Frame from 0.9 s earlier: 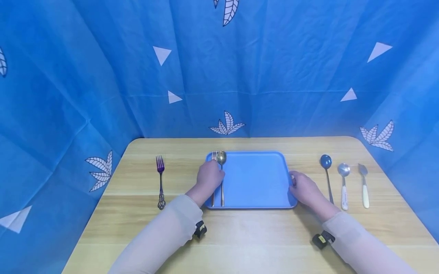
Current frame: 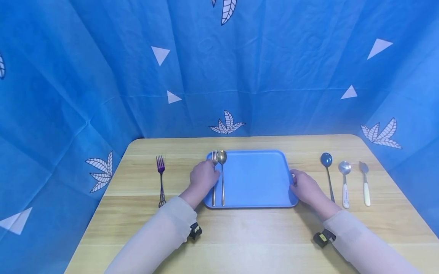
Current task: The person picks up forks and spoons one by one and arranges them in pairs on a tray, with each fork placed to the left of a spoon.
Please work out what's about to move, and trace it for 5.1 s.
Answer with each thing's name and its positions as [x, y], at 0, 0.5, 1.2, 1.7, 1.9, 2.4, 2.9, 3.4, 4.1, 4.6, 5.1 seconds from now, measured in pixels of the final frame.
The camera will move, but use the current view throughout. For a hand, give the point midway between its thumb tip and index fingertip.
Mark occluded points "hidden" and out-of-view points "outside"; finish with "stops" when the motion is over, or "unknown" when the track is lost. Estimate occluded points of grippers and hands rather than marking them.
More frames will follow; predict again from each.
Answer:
left hand: [212, 173] [208, 171] [199, 168] [192, 167] [189, 168] [180, 168] [170, 170] [162, 175] [156, 176] [153, 178] [154, 181]

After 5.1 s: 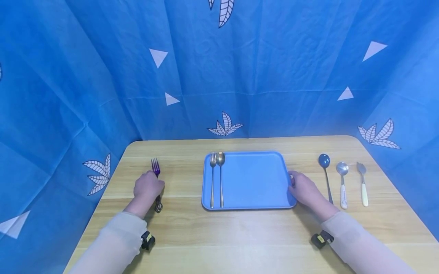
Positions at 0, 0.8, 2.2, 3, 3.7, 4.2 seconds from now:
purple fork with ornate handle: [158, 185] [159, 185] [171, 183] [183, 181] [194, 178] [203, 178]
left hand: [153, 183] [156, 185] [168, 183] [181, 179] [193, 177] [202, 175]

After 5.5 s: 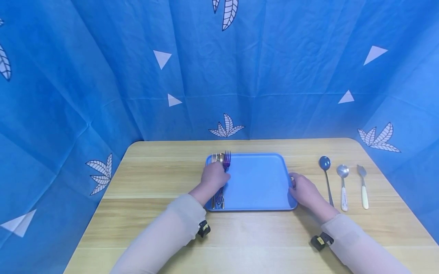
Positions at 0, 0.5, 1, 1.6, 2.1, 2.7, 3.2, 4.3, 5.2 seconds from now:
purple fork with ornate handle: [224, 178] [229, 179] [234, 179] [239, 180] [241, 181] stops
left hand: [223, 178] [230, 178] [234, 179] [238, 180] [241, 181] stops

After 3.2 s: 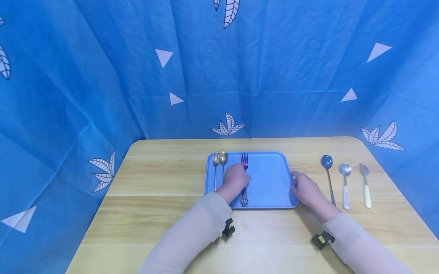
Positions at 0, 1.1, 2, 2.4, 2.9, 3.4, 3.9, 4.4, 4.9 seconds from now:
left hand: [243, 179] [244, 179] [244, 179] [243, 179] [238, 178] [227, 177] [213, 177] [208, 175] [204, 178]

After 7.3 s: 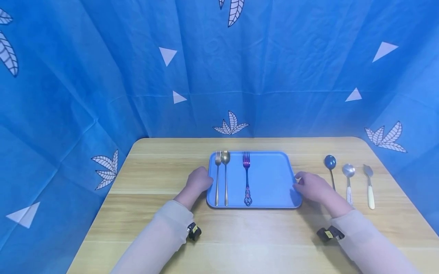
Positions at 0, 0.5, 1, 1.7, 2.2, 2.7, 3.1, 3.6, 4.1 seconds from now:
right hand: [294, 181] [305, 177] [318, 172] [326, 177] [327, 181] [329, 181] stops

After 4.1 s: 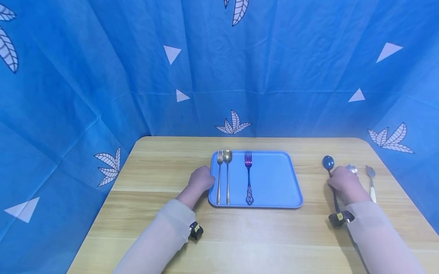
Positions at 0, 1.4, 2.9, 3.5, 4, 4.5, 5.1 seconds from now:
long blue metal spoon: hidden [326, 184] [307, 178] [296, 176] [288, 175] [280, 176] [273, 177]

